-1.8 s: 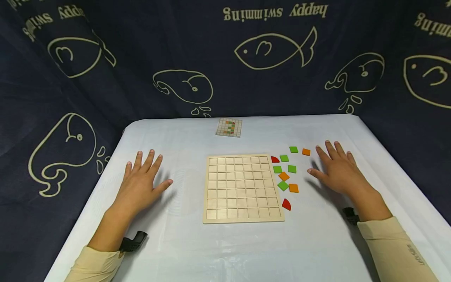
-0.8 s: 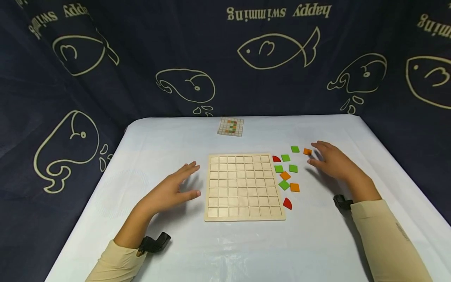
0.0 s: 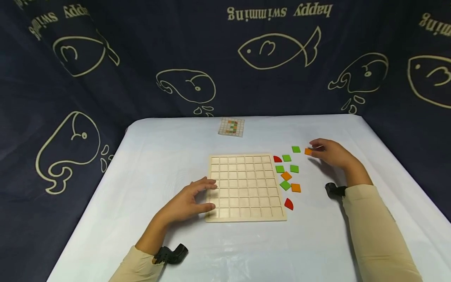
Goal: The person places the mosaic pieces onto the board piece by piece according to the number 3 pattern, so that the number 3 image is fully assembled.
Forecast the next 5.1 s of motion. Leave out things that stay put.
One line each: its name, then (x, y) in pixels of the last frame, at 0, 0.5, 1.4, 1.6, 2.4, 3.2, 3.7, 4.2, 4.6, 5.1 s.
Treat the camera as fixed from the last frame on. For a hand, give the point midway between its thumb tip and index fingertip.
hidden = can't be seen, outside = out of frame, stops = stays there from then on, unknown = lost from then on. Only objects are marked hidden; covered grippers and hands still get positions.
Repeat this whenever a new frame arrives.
orange square tile: (309, 151) (309, 151) (309, 152) (308, 152) (309, 152) (304, 146) (273, 140) (242, 154) (232, 162) (232, 166)
right hand: (311, 149) (312, 149) (310, 152) (311, 152) (311, 152) (305, 148) (275, 141) (243, 154) (233, 163) (233, 167)

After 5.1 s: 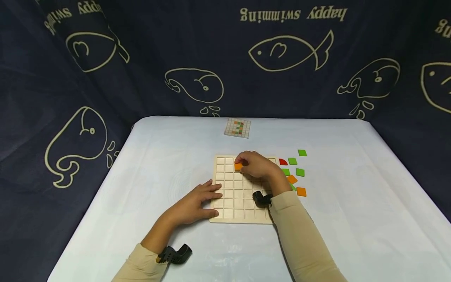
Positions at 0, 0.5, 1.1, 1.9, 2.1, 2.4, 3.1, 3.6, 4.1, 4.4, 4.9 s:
right hand: (239, 168) (239, 169) (238, 169) (238, 169) (239, 166) (254, 156) (294, 147) (303, 150) (304, 153) stops

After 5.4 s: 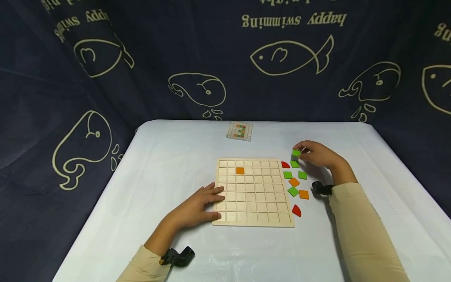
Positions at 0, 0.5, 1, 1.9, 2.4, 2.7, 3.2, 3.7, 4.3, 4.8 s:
green square tile: (297, 153) (279, 154) (264, 156) (250, 168) stops
right hand: (298, 154) (281, 154) (265, 156) (250, 169) (249, 172) (248, 172) (249, 172) (260, 162) (284, 167) (277, 167)

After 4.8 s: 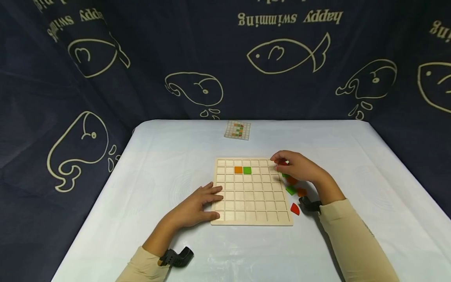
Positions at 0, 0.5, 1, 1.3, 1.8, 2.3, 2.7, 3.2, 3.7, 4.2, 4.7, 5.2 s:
red quarter-circle tile: (282, 163) (282, 163) (282, 163) (282, 163) (282, 163) (282, 163) (282, 163) (282, 163) (283, 163) (282, 159) (266, 157) (256, 165)
right hand: (275, 166) (254, 166) (248, 171) (248, 171) (254, 166) (279, 160) (283, 162) (281, 164) (282, 164) (282, 161) (266, 160) (255, 167)

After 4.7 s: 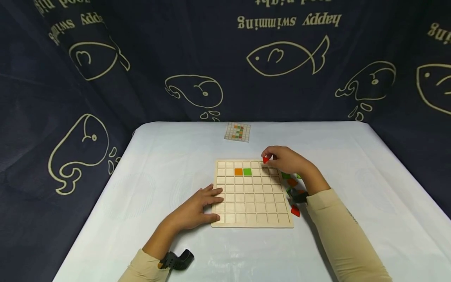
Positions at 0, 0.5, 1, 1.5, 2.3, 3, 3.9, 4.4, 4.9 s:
red quarter-circle tile: (266, 159) (256, 166) (255, 169) stops
right hand: (266, 161) (255, 168) (254, 173) (254, 173) (280, 159) (297, 163) (293, 164) (294, 164) (288, 162)

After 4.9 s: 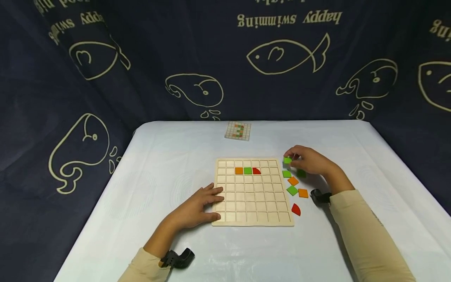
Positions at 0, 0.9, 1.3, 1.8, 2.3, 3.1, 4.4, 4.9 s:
green square tile: (288, 161) (264, 169) (261, 175) (258, 178) stops
right hand: (289, 161) (264, 170) (260, 176) (257, 179) (257, 181) (277, 169) (302, 173) (303, 175)

